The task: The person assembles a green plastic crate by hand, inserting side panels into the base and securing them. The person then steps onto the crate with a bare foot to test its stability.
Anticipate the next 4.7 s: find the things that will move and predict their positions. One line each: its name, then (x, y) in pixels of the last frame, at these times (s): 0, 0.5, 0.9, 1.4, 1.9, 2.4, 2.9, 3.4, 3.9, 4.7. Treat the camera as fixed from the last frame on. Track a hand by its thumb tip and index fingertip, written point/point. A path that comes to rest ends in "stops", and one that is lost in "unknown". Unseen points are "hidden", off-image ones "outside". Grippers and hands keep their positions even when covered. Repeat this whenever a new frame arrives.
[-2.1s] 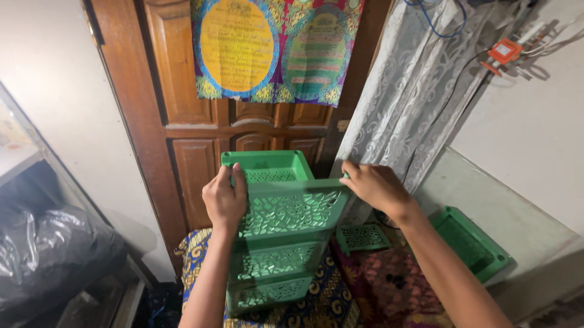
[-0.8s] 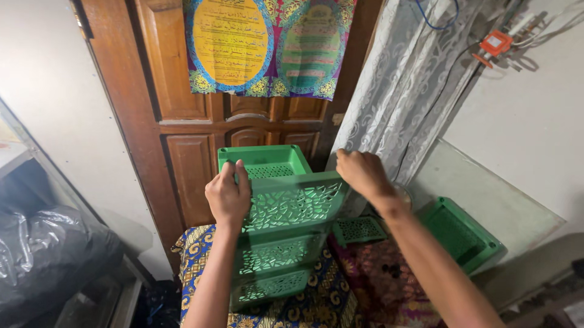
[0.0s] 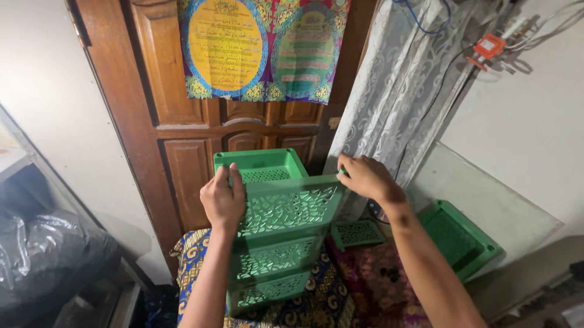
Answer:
right hand: (332, 172)/(337, 165) (335, 164)/(345, 169) (334, 171)/(341, 167) (333, 166)/(343, 169) (338, 161)/(346, 163) (336, 168)/(342, 164) (332, 170)/(342, 167) (337, 165)/(347, 165) (337, 160)/(346, 161) (332, 168)/(344, 165)

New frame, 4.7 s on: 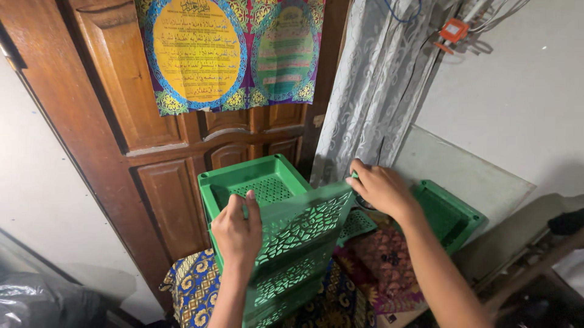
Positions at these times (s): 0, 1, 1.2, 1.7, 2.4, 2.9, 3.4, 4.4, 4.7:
right hand: (341, 175)/(351, 170) (347, 166)/(355, 164) (343, 175)/(350, 173) (340, 176)/(351, 173) (344, 176)/(353, 173) (341, 179)/(352, 175) (346, 163)/(354, 165) (342, 173)/(351, 169) (338, 173)/(349, 173)

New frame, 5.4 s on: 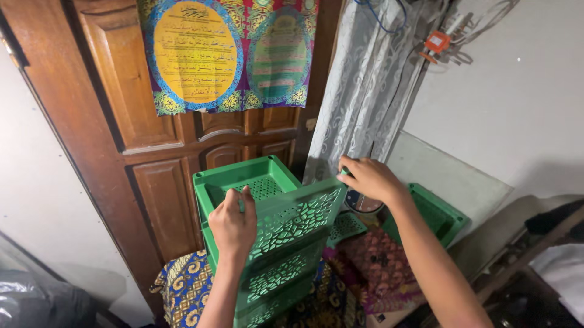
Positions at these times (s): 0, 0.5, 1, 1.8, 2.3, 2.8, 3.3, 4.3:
right hand: (334, 175)/(339, 169) (338, 163)/(345, 160) (336, 166)/(344, 164) (328, 171)/(340, 165) (336, 162)/(344, 162) (335, 173)/(342, 168) (335, 167)/(343, 166) (333, 172)/(342, 167)

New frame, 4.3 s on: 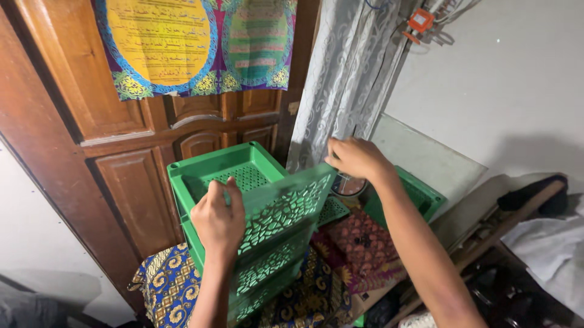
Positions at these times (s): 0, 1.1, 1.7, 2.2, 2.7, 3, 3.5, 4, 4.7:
right hand: (322, 158)/(331, 153) (329, 148)/(336, 150) (326, 151)/(336, 154) (327, 149)/(335, 147) (326, 159)/(334, 156) (325, 155)/(334, 151) (324, 152)/(332, 151) (324, 152)/(332, 149) (329, 150)/(338, 151)

